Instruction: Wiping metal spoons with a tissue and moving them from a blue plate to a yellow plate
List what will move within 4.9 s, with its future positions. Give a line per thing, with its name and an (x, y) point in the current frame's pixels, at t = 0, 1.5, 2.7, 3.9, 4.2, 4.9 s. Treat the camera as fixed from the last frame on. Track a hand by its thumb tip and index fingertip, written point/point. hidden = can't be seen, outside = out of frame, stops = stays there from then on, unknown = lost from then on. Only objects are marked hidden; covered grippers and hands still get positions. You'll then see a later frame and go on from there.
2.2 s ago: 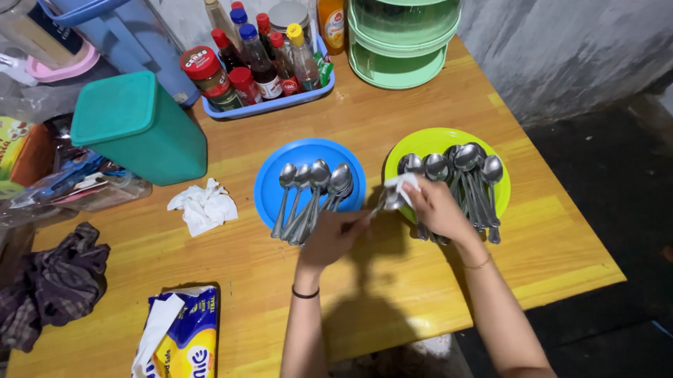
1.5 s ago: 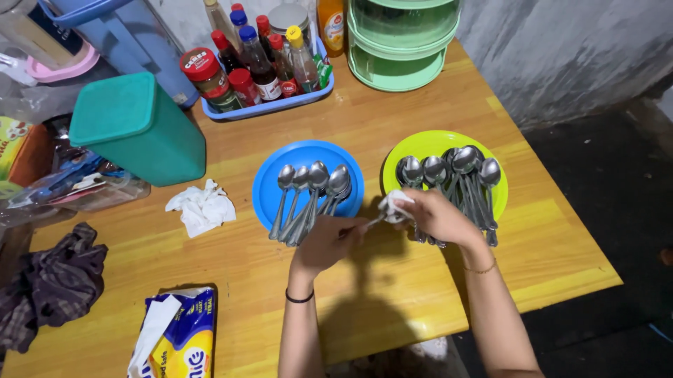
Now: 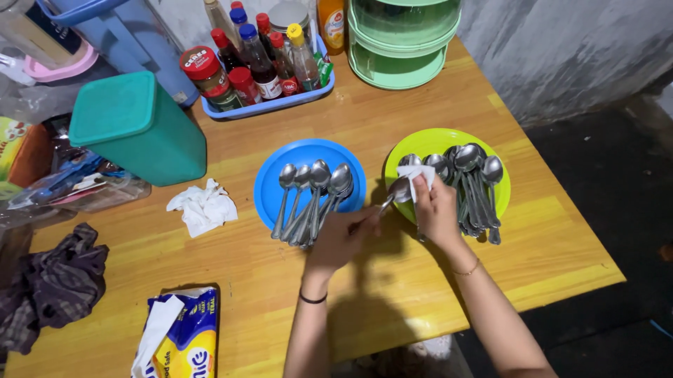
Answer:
white tissue: (417, 176) (432, 176) (421, 175) (380, 199) (350, 229) (361, 222)
metal spoon: (385, 205) (401, 201) (402, 205) (371, 180) (321, 203) (276, 192)
left hand: (375, 219)/(381, 211) (395, 217)/(401, 210) (404, 215)/(410, 209) (352, 193)/(351, 179) (317, 189)/(342, 189) (274, 196)/(301, 196)
right hand: (417, 177)/(412, 187) (426, 165)/(416, 177) (417, 166)/(401, 178) (382, 206)/(390, 229) (343, 226)/(342, 244) (359, 234)/(369, 237)

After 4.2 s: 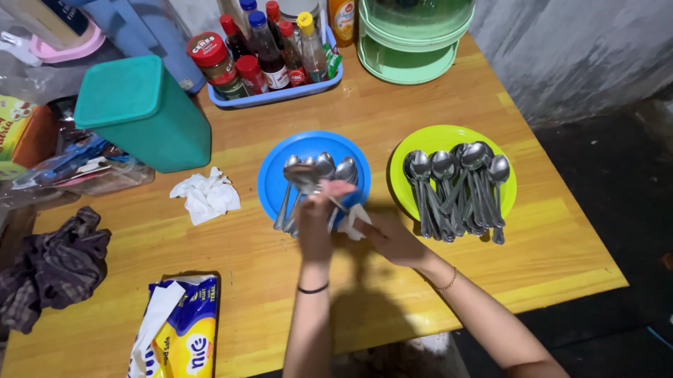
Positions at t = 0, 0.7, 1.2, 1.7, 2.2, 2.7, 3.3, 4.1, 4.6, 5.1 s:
white tissue: (355, 222) (367, 215) (461, 162) (550, 157) (562, 158) (548, 149) (414, 173) (435, 173) (446, 171) (429, 173)
metal spoon: (327, 194) (283, 181) (327, 187) (330, 192) (330, 196) (330, 196) (330, 196) hidden hidden hidden
metal spoon: hidden hidden hidden hidden hidden (455, 167) (390, 178) (414, 198) (415, 199) (409, 197)
left hand: (324, 180)/(349, 181) (281, 184)/(308, 186) (325, 192)/(326, 197) (331, 192)/(328, 208) (468, 182)/(451, 179) (465, 176)/(457, 171) (385, 193)/(393, 189) (412, 210)/(417, 204) (408, 211)/(416, 213) (405, 207)/(412, 213)
right hand: (349, 218)/(347, 236) (365, 227)/(374, 230) (459, 162)/(438, 170) (547, 166)/(523, 164) (553, 162)/(549, 163) (535, 151)/(565, 148) (428, 177)/(421, 156) (440, 168)/(431, 162) (457, 170)/(445, 173) (426, 165)/(415, 174)

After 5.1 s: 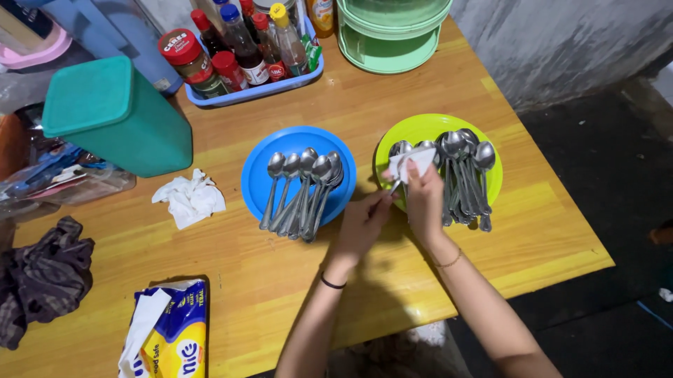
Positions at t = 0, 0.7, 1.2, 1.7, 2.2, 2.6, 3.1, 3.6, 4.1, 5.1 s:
white tissue: (412, 164) (404, 175) (404, 169) (421, 165) (425, 164) (393, 229) (414, 162) (432, 160) (408, 175) (414, 165)
metal spoon: (393, 189) (380, 191) (383, 182) (387, 188) (387, 192) (371, 237) (375, 187) (394, 186) (376, 201) (393, 192)
left hand: (389, 199)/(397, 205) (364, 200)/(375, 195) (378, 196)/(383, 186) (381, 195)/(389, 207) (378, 204)/(388, 201) (357, 238)/(364, 244) (366, 203)/(371, 195) (386, 200)/(395, 199) (365, 210)/(374, 212) (392, 201)/(399, 199)
right hand: (409, 156)/(399, 165) (384, 174)/(388, 174) (401, 159)/(392, 164) (418, 154)/(405, 154) (424, 162)/(412, 172) (386, 229)/(389, 243) (413, 167)/(410, 180) (426, 152)/(418, 157) (405, 177)/(403, 189) (413, 162)/(398, 165)

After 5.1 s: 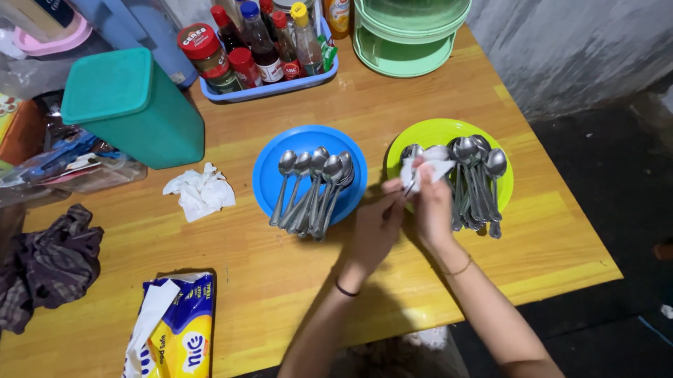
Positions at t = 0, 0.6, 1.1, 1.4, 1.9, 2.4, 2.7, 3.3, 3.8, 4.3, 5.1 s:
white tissue: (428, 167) (416, 177) (404, 184) (360, 215) (357, 211) (426, 168) (479, 159) (553, 156) (528, 147) (474, 147) (411, 169)
metal spoon: (406, 193) (422, 164) (405, 172) (346, 187) (325, 172) (315, 176) (328, 187) hidden hidden hidden hidden
metal spoon: hidden hidden hidden hidden hidden hidden hidden hidden (407, 180) (394, 165) (393, 180)
left hand: (405, 202)/(411, 200) (398, 193)/(401, 215) (370, 180)/(372, 176) (353, 179)/(364, 182) (333, 174)/(346, 177) (314, 184)/(320, 192) (324, 187)/(329, 202) (354, 185)/(347, 192) (419, 182)/(406, 184) (391, 170)/(395, 167) (393, 190)/(397, 195)
right hand: (427, 164)/(411, 166) (413, 166)/(404, 184) (388, 181)/(384, 194) (338, 212)/(356, 239) (354, 217)/(359, 235) (424, 164)/(402, 177) (485, 158)/(471, 151) (546, 164)/(539, 166) (517, 147)/(536, 144) (475, 150)/(481, 141) (429, 168)/(427, 159)

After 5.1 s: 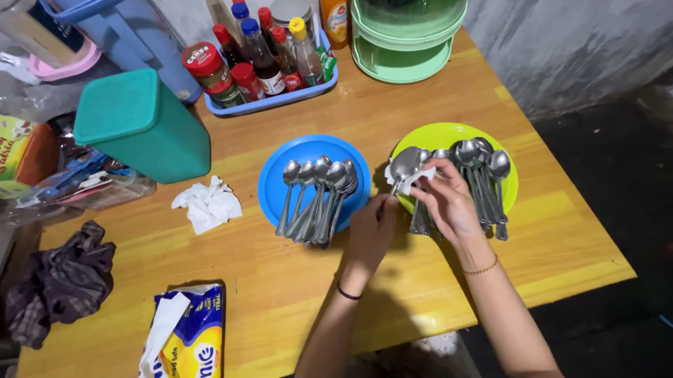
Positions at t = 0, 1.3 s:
right hand: (430, 176)/(427, 166) (429, 177)/(432, 145)

